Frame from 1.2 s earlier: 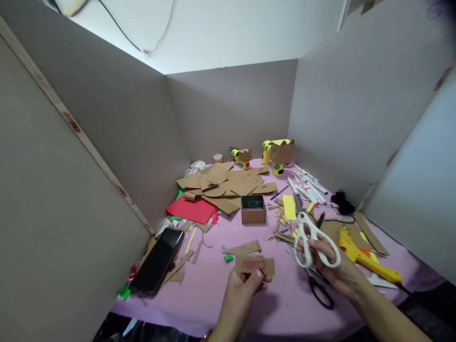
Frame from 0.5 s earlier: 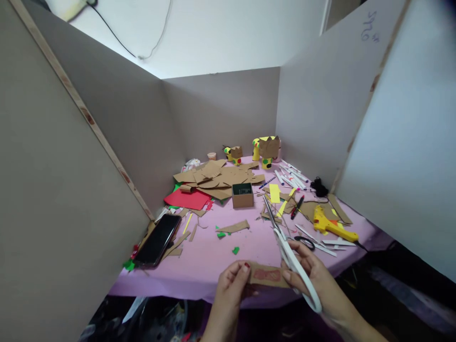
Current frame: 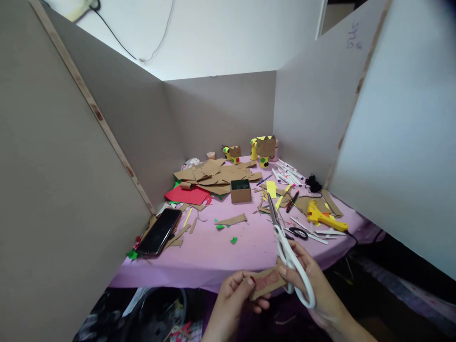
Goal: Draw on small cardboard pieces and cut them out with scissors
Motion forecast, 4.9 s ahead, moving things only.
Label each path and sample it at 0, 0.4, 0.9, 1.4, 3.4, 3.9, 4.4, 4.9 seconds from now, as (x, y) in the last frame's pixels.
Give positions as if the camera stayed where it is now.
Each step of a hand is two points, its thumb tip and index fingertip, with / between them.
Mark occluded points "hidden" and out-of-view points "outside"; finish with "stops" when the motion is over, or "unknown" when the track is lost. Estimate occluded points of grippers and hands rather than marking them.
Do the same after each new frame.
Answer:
white-handled scissors: (285, 249) (281, 247) (275, 223) (268, 199) (264, 197) stops
small rectangular cardboard piece: (266, 282) (264, 280) (239, 231) (235, 214) (220, 207) (220, 207) (231, 210) (250, 240)
white marker with pink end: hidden hidden hidden hidden (287, 235) (277, 220) (270, 226) (277, 241)
white marker cap: hidden hidden hidden hidden (263, 253) (213, 218) (215, 210) (226, 240)
left hand: (255, 275)/(260, 284) (254, 274)/(260, 282) (232, 231)/(235, 232) (227, 209)/(227, 209) (262, 253)/(254, 262) (215, 219)/(222, 219) (223, 210)/(222, 218) (233, 233)/(235, 245)
right hand: (276, 267)/(279, 246) (273, 267)/(277, 248) (278, 235)/(277, 222) (274, 205)/(274, 199) unknown

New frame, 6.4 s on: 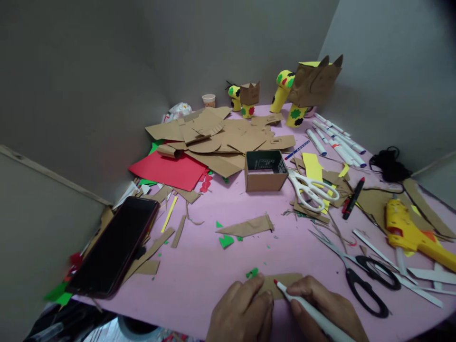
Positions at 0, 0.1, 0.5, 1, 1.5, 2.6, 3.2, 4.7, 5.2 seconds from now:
white marker with pink end: hidden hidden (313, 316) (311, 318) (317, 317) (340, 319) (341, 321) (309, 323) (307, 322)

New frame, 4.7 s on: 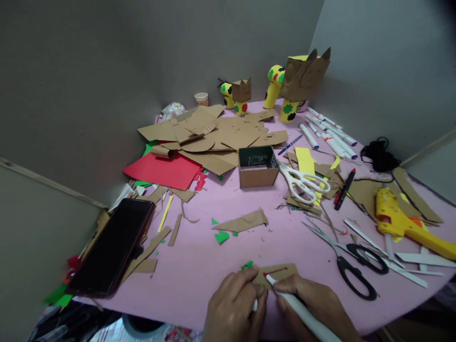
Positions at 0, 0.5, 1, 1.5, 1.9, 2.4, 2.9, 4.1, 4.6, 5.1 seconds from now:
white marker with pink end: (301, 310) (299, 309) (308, 308) (324, 310) (312, 309) (299, 311) (298, 313) (299, 318) (318, 317) (334, 316)
right hand: (285, 299)/(277, 298) (283, 297)/(274, 298) (290, 294)/(281, 293) (305, 298)/(297, 299) (301, 298)/(292, 299) (287, 300)/(276, 298) (288, 303)/(277, 301) (293, 308)/(280, 312) (304, 303)/(295, 306) (310, 300)/(305, 304)

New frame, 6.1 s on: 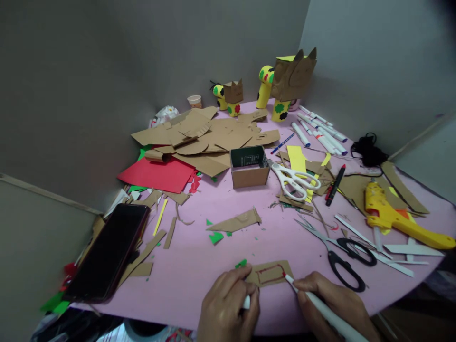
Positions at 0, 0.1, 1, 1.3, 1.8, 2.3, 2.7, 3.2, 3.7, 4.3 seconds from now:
white marker with pink end: (325, 310) (325, 309) (298, 312) (302, 307) (318, 305) (317, 306) (315, 306) (320, 308) (322, 310) (309, 308)
right hand: (307, 293)/(300, 299) (305, 296)/(297, 298) (284, 299)/(274, 299) (287, 291)/(279, 293) (297, 292)/(291, 294) (297, 289)/(292, 297) (295, 290)/(288, 293) (299, 292)/(292, 294) (302, 294)/(298, 299) (289, 292)/(283, 294)

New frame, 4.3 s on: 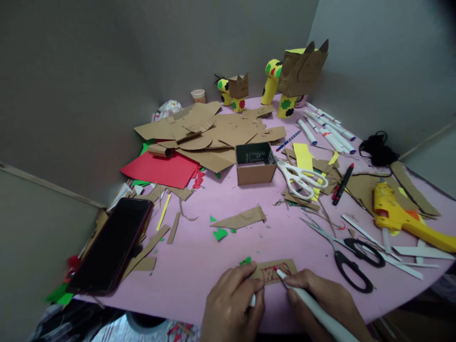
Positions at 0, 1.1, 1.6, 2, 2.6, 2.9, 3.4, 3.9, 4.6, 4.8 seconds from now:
white marker with pink end: (316, 307) (315, 307) (313, 308) (317, 308) (312, 311) (323, 312) (304, 309) stops
right hand: (295, 290)/(289, 292) (297, 294)/(289, 292) (295, 293)/(284, 294) (298, 291)/(290, 295) (297, 296)/(288, 299) (303, 293)/(296, 301) (285, 293)/(278, 294) (289, 297)/(280, 297) (287, 294)/(280, 294) (286, 293)/(279, 291)

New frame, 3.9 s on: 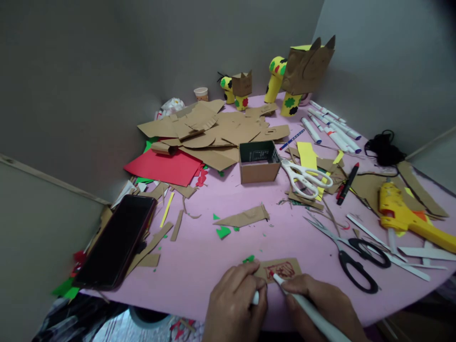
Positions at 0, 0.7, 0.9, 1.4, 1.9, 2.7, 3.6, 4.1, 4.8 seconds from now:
small rectangular cardboard piece: (278, 270) (278, 270) (278, 269) (277, 270) (279, 272) (280, 246) (279, 245) (278, 245) (299, 218)
white marker with pink end: (310, 310) (311, 307) (309, 306) (322, 306) (349, 305) (338, 268) (329, 265) (328, 265) (368, 238)
white marker cap: (256, 298) (255, 298) (255, 298) (255, 298) (250, 288) (240, 243) (239, 245) (238, 245) (239, 241)
left hand: (259, 285)/(265, 289) (258, 285)/(265, 289) (258, 286)/(265, 289) (258, 285)/(265, 288) (259, 286)/(265, 274) (263, 242)/(261, 230) (261, 246)/(258, 232) (261, 247)/(259, 233) (249, 232)/(249, 228)
right hand: (292, 295)/(283, 295) (290, 292)/(283, 291) (289, 291)/(282, 289) (298, 290)/(293, 290) (309, 267)/(304, 251) (306, 241)/(301, 229) (303, 237)/(297, 226) (300, 234)/(298, 226) (331, 205)/(324, 202)

